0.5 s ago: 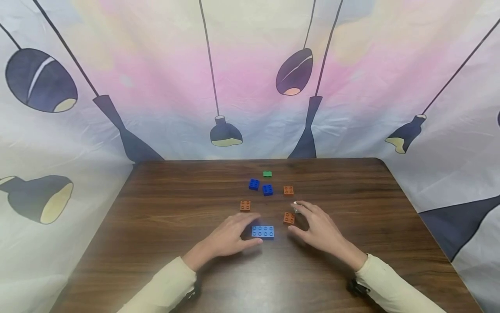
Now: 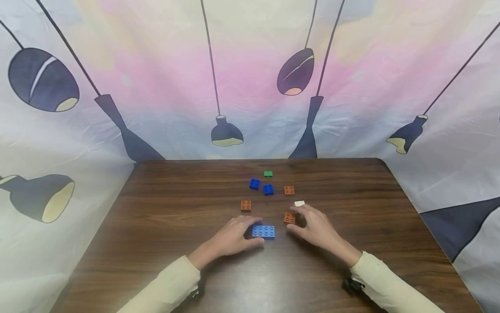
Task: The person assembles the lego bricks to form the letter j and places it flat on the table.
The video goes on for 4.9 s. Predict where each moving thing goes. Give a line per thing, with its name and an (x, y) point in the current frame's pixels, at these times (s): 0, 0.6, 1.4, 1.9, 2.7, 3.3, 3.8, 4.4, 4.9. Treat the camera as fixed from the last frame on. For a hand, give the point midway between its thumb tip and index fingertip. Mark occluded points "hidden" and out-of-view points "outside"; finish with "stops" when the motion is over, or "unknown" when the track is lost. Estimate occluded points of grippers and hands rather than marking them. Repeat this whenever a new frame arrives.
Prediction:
orange square lego brick: (290, 218) (290, 218) (290, 218) (289, 215) (281, 216) (278, 219) stops
right hand: (283, 218) (283, 220) (284, 221) (284, 218) (274, 217) (271, 220) stops

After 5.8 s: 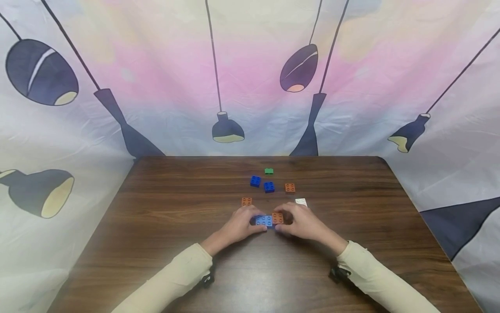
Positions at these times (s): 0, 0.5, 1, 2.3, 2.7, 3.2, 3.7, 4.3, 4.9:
orange square lego brick: (247, 202) (247, 202) (247, 202) (247, 202) (247, 202) (247, 201) (252, 206) (254, 216) (255, 218)
left hand: (260, 223) (260, 223) (260, 221) (245, 203) (244, 204) (244, 203) (250, 208) (253, 218) (254, 221)

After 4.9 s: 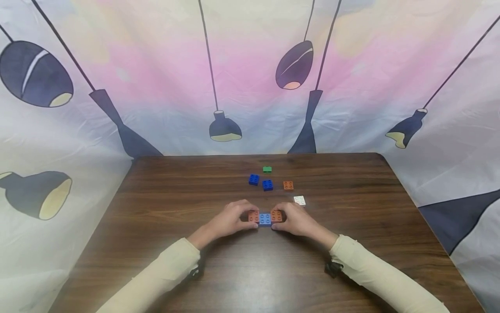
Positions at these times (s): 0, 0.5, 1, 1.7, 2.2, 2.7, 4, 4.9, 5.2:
left hand: (252, 219) (252, 220) (252, 221) (254, 219) (264, 219) stops
right hand: (267, 220) (266, 221) (266, 220) (266, 221) (271, 220) (289, 205) (293, 202) (292, 201) (289, 201)

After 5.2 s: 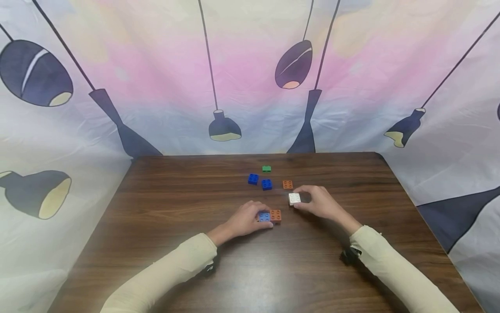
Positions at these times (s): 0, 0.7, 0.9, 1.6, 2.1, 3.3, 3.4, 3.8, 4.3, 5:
white square lego brick: (295, 198) (286, 199) (285, 200) (279, 206) (277, 210) stops
right hand: (288, 200) (280, 201) (278, 202) (272, 209) (270, 213) (268, 215) (268, 216) (268, 216) (268, 216) (275, 209)

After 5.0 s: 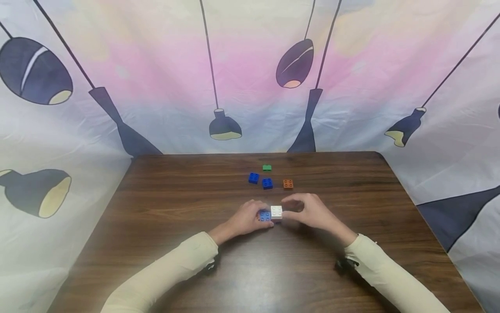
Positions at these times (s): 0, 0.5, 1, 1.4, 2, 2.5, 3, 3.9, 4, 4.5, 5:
orange square lego brick: (288, 183) (288, 183) (288, 183) (288, 183) (288, 184) (288, 184) (288, 183) (287, 186) (286, 186) (283, 191) (279, 198)
right hand: (276, 208) (283, 196) (283, 187) (282, 183) (280, 184) (281, 183) (282, 185) (279, 187) (279, 187) (275, 193) (271, 200)

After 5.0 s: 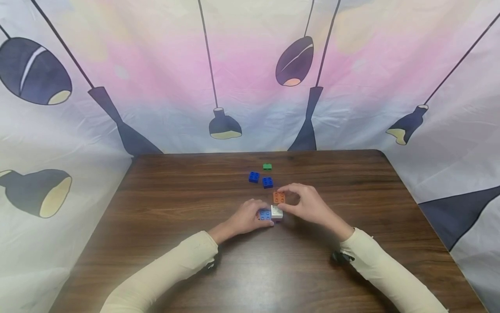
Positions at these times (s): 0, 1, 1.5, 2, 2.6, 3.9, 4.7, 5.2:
orange square lego brick: (279, 197) (277, 205) stops
right hand: (271, 200) (270, 208) (270, 209) (270, 210) (269, 210) (277, 197) (270, 184) (264, 181)

